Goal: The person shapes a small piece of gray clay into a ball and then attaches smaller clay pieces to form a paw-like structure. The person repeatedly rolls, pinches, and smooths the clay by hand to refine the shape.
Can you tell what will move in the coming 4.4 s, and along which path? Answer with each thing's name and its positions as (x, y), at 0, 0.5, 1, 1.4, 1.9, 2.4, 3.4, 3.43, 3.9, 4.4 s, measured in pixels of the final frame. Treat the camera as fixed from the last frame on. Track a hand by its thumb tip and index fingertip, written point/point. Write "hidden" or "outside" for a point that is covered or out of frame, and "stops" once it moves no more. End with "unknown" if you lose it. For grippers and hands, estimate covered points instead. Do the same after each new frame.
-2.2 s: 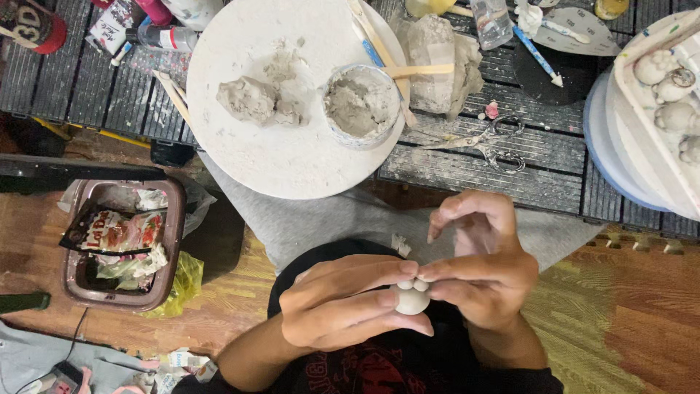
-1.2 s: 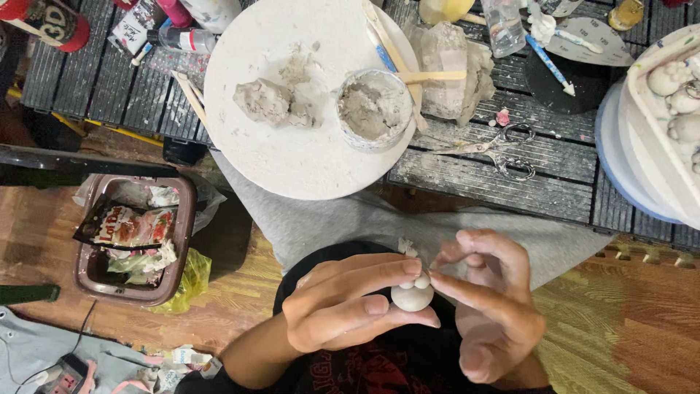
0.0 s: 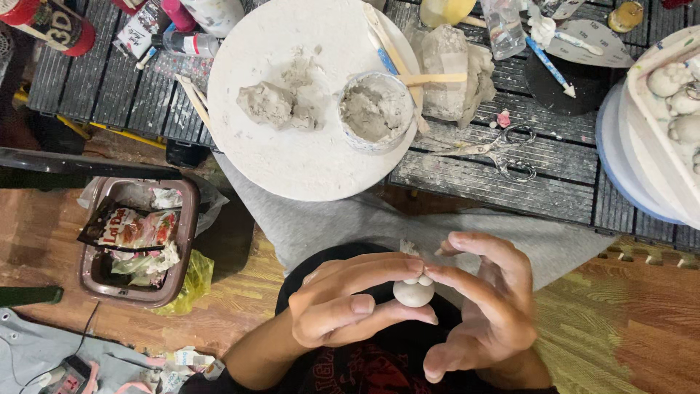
gray clay paw figure: (413, 290) (410, 293) (412, 319) (418, 317) (424, 316) (412, 312) (411, 321) (413, 319) (403, 295) (398, 301)
left hand: (428, 326)/(368, 288) (413, 338)/(387, 277) (391, 367)/(402, 317) (396, 331)/(409, 302) (404, 312)/(420, 260) (393, 305)/(419, 269) (387, 326)/(395, 281) (389, 322)/(397, 280) (412, 324)/(413, 270) (407, 318)/(411, 278)
right hand: (430, 384)/(439, 262) (405, 319)/(429, 268) (414, 331)/(440, 288) (411, 352)/(446, 264) (423, 350)/(448, 259) (415, 348)/(435, 278) (397, 349)/(411, 291) (397, 348)/(412, 294) (402, 297)/(422, 283) (413, 323)/(433, 259)

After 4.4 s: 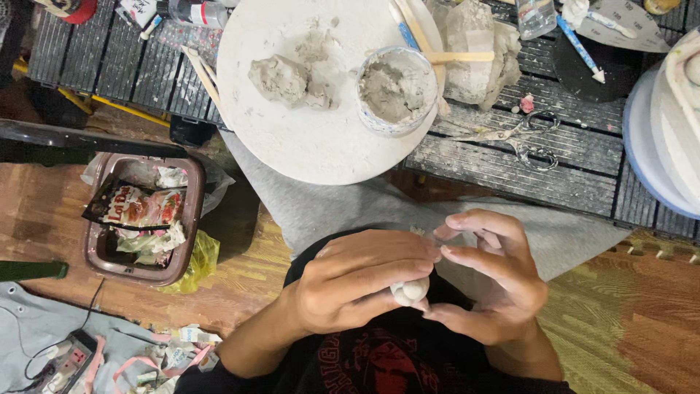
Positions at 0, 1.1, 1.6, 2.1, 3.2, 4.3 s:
gray clay paw figure: (410, 289) (408, 296) (397, 276) (322, 190) (331, 193) (340, 192)
left hand: (419, 306)/(425, 267) (393, 337)/(415, 289) (382, 316)/(408, 261) (335, 208)/(324, 170) (342, 210)/(336, 177) (351, 211)/(347, 178)
right hand: (424, 311)/(448, 247) (432, 300)/(402, 234) (419, 278)/(406, 213) (349, 130)/(359, 97) (344, 109)/(351, 102) (342, 114)/(357, 104)

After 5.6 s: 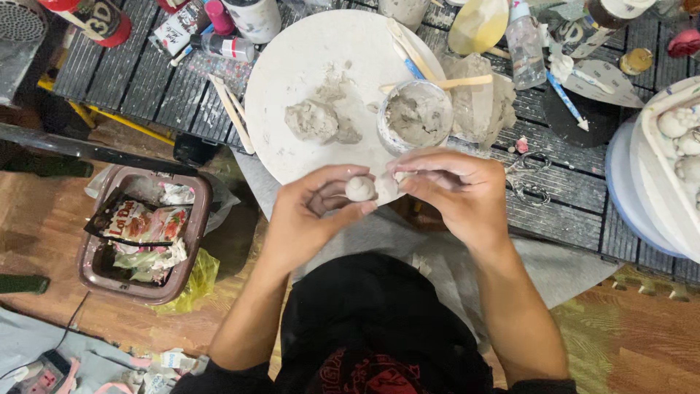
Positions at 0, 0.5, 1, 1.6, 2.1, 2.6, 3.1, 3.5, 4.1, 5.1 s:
gray clay paw figure: (360, 188) (342, 192) hidden hidden hidden hidden hidden (363, 222) (401, 229) (421, 254)
small gray clay piece: (401, 176) (377, 168) (370, 151) (349, 157) (345, 156) (346, 162) (371, 181) (433, 208) (439, 232) (446, 224)
left hand: (367, 209)/(366, 170) (370, 205)/(382, 175) (361, 151)/(374, 156) (341, 157)/(351, 161) (335, 153)/(346, 157) (335, 159)/(344, 165) (359, 185)/(372, 187) (381, 251)/(399, 204) (406, 254)/(406, 190) (428, 280)/(434, 239)
right hand: (403, 181)/(403, 164) (388, 171)/(380, 152) (375, 157)/(378, 139) (363, 133)/(362, 124) (356, 116)/(352, 95) (351, 172)/(351, 156) (386, 192)/(379, 169) (430, 216)/(440, 201) (435, 235)/(447, 221) (448, 231)/(445, 211)

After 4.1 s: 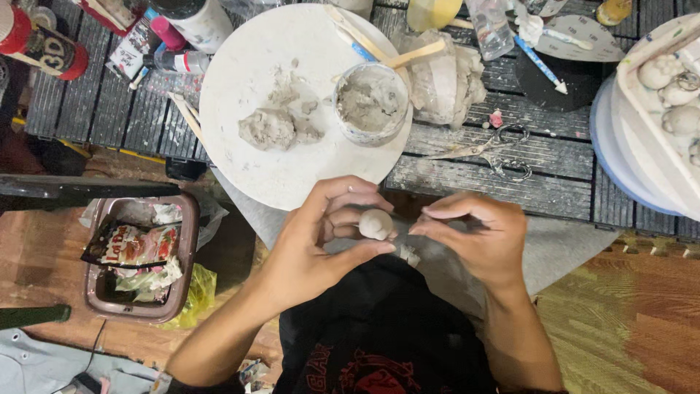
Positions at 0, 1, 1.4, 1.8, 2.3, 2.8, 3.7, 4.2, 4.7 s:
gray clay paw figure: (375, 224) (394, 249) (379, 240) (374, 233) (383, 234) (387, 242) (397, 306) (403, 304) (402, 297)
small gray clay piece: (422, 220) (427, 211) (418, 236) (418, 231) (443, 234) (445, 238) (432, 277) (424, 303) (424, 286)
left hand: (384, 249)/(374, 184) (404, 275)/(404, 232) (387, 268)/(384, 241) (381, 256)/(383, 219) (387, 265)/(395, 215) (388, 271)/(401, 219) (387, 340)/(392, 295) (401, 335)/(397, 285) (405, 335)/(399, 275)
right hand: (419, 224)/(429, 208) (431, 217)/(425, 198) (407, 246)/(422, 225) (418, 235)/(415, 221) (435, 239)/(445, 222) (441, 240)/(442, 219) (467, 265)/(460, 251) (427, 323)/(435, 292) (434, 296)/(436, 275)

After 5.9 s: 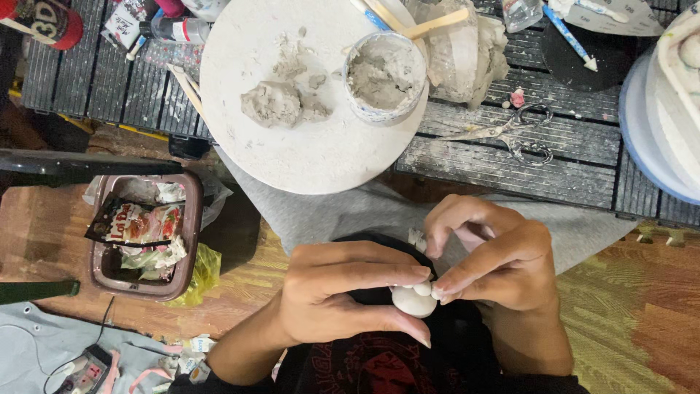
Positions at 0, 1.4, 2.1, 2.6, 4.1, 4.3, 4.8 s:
gray clay paw figure: (415, 298) (415, 298) (421, 287) (422, 277) (447, 265) (444, 275) (426, 273)
left hand: (416, 337)/(417, 273) (412, 333)/(419, 282) (396, 274)/(419, 241) (399, 264)/(412, 239) (405, 288)/(415, 234) (425, 318)/(427, 267) (438, 325)/(411, 271)
right hand: (451, 311)/(450, 289) (410, 344)/(430, 279) (420, 319)/(441, 272) (418, 308)/(439, 258) (468, 283)/(438, 239) (473, 281)/(432, 255) (456, 286)/(419, 253)

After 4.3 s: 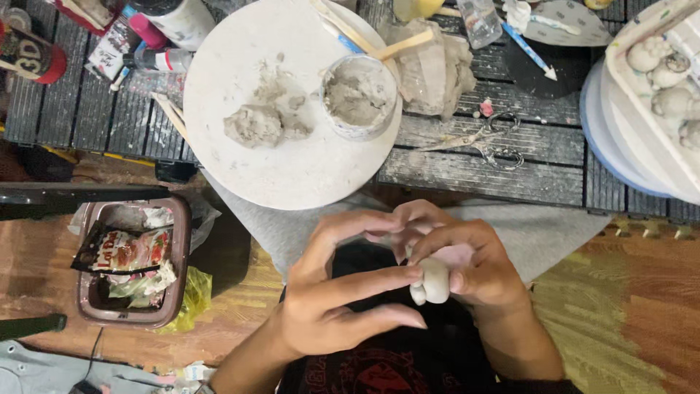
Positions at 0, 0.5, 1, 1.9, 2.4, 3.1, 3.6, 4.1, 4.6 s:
gray clay paw figure: (431, 280) (413, 279) (421, 306) (422, 314) (424, 325) (422, 291) (421, 283) (425, 320) (428, 308)
left hand: (415, 323)/(411, 273) (428, 329)/(398, 277) (406, 323)/(405, 316) (415, 335)/(436, 347) (428, 340)/(428, 317) (408, 320)/(419, 264) (415, 305)/(421, 257) (429, 342)/(429, 306) (424, 332)/(418, 305)
right hand: (458, 284)/(419, 262) (442, 290)/(406, 260) (451, 317)/(408, 292) (445, 327)/(403, 296) (471, 325)/(430, 280) (430, 317)/(444, 291) (423, 307)/(442, 292) (436, 333)/(464, 329) (423, 357)/(440, 328)

